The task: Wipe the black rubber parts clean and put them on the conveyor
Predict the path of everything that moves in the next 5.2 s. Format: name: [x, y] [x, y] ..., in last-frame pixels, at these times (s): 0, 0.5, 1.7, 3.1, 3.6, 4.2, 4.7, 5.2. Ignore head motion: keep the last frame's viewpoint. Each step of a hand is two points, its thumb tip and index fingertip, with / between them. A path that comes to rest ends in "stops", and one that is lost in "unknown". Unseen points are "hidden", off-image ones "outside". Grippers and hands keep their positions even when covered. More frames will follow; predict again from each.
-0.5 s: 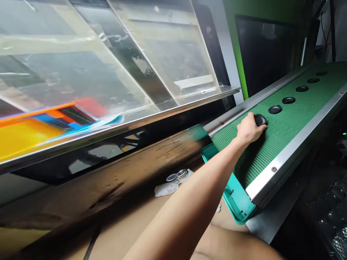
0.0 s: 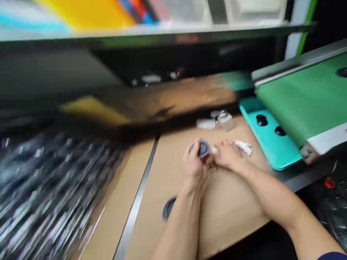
black oval rubber part: [200, 149] [201, 146] [204, 146] [209, 149] [205, 146] [211, 147] stops
cream half-round sponge: [215, 151] [192, 150] [204, 148] [214, 139] [215, 145] stops
twisted white cloth: [244, 147] [244, 147] [244, 147] [244, 147] [234, 146] [211, 146] [209, 145] [223, 131]
left hand: [203, 139]/[203, 139] [192, 139]/[207, 139] [196, 138]/[204, 137] [200, 142]/[207, 140] [196, 140]/[205, 138] [205, 139]/[209, 143] [206, 140]/[209, 143] [203, 143]/[214, 140]
right hand: [217, 154]/[218, 149] [201, 152]/[201, 143] [209, 153]/[210, 139] [218, 139]/[220, 133] [232, 139]/[232, 140] [212, 148]/[214, 151] [212, 146]/[213, 149] [227, 130]/[226, 132]

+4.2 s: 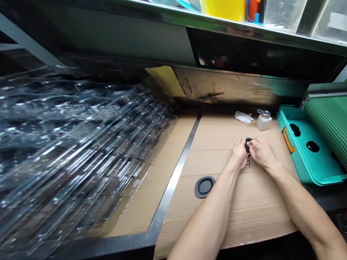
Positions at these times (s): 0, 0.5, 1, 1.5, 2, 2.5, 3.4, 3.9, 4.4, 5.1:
twisted white cloth: [251, 144] [249, 142] [266, 134] [270, 112] [265, 112] [268, 117] [247, 143] [260, 137] [273, 131] [271, 135]
right hand: [249, 146]/[248, 149] [249, 144]/[248, 147] [267, 134]/[265, 135] [273, 113]/[270, 114] [270, 111]/[268, 113] [269, 114]/[266, 117] [248, 146]/[246, 149] [251, 141]/[249, 143] [273, 129]/[271, 129] [271, 135]/[270, 135]

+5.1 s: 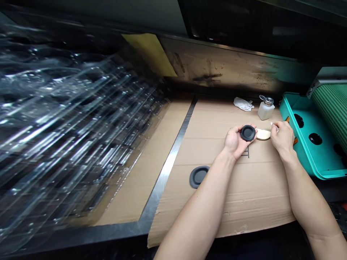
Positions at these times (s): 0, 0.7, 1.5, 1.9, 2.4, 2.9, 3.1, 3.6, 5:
black oval rubber part: [248, 133] [250, 131] outside hidden hidden hidden hidden hidden hidden
black oval rubber part: hidden hidden outside outside outside outside outside [263, 135] [239, 132]
cream half-round sponge: [264, 134] [264, 134] [264, 134] [264, 134] [264, 134] [264, 134] [264, 134] hidden [246, 130]
twisted white cloth: [274, 126] [281, 136] stops
left hand: [244, 126]/[250, 124] [243, 125]/[251, 124] [272, 147]/[267, 148] unknown
right hand: [275, 126]/[273, 126] [249, 140]/[253, 120] outside unknown

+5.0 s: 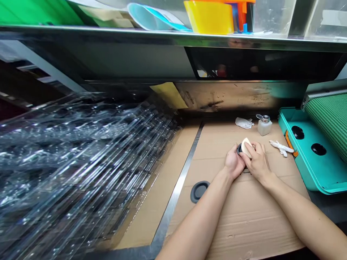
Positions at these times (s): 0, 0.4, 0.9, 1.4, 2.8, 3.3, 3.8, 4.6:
black oval rubber part: [240, 149] [235, 150] [237, 148] [241, 147] [239, 149] [240, 152] [238, 151] [233, 149]
cream half-round sponge: [247, 147] [238, 148] [240, 150] [238, 151] [241, 158] [243, 150] [240, 150] [246, 148]
twisted white cloth: [282, 148] [282, 148] [282, 148] [282, 148] [282, 148] [282, 148] [282, 148] [275, 144]
left hand: [238, 143]/[247, 143] [234, 143]/[243, 140] [233, 143]/[241, 141] [235, 144]/[243, 141] [234, 143]/[242, 142] [236, 144]/[244, 143] [236, 145]/[246, 142] [224, 141]/[237, 144]
right hand: [242, 155]/[243, 145] [238, 150]/[235, 144] [240, 153]/[238, 145] [239, 153]/[236, 144] [242, 154]/[242, 153] [247, 147]/[247, 143] [242, 150]/[244, 146] [275, 144]/[277, 145]

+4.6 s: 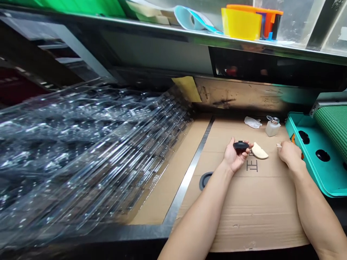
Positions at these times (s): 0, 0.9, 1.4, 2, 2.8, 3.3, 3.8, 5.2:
black oval rubber part: [241, 146] [250, 157] [251, 158] [252, 159] [253, 159] [253, 160] [243, 149] [250, 139]
twisted white cloth: [279, 146] [254, 151] [254, 150] [256, 150] [256, 150] [256, 149] [274, 145] hidden
left hand: [233, 138]/[246, 141] [249, 140]/[253, 154] [254, 140]/[258, 152] [257, 141]/[260, 153] [258, 142]/[258, 153] [260, 143]/[259, 156] [237, 140]/[246, 145] [250, 136]/[249, 134]
right hand: [280, 146]/[282, 148] [254, 152]/[252, 154] [255, 151]/[251, 150] [257, 152]/[255, 159] [257, 154]/[258, 159] [258, 154]/[257, 160] [275, 145]/[274, 147] [257, 146]/[260, 141]

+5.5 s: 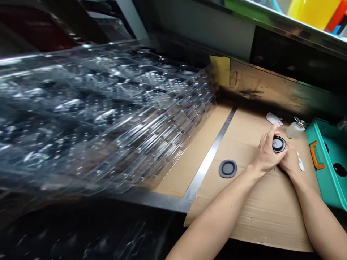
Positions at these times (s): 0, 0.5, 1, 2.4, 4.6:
black oval rubber part: [278, 144] [279, 147] [271, 145] [230, 169] hidden
cream half-round sponge: hidden hidden [290, 143] [294, 153] hidden
left hand: [287, 150]/[279, 127] [289, 154]/[280, 130] [268, 136]/[275, 138] [236, 161]/[229, 163] [346, 161]/[344, 151]

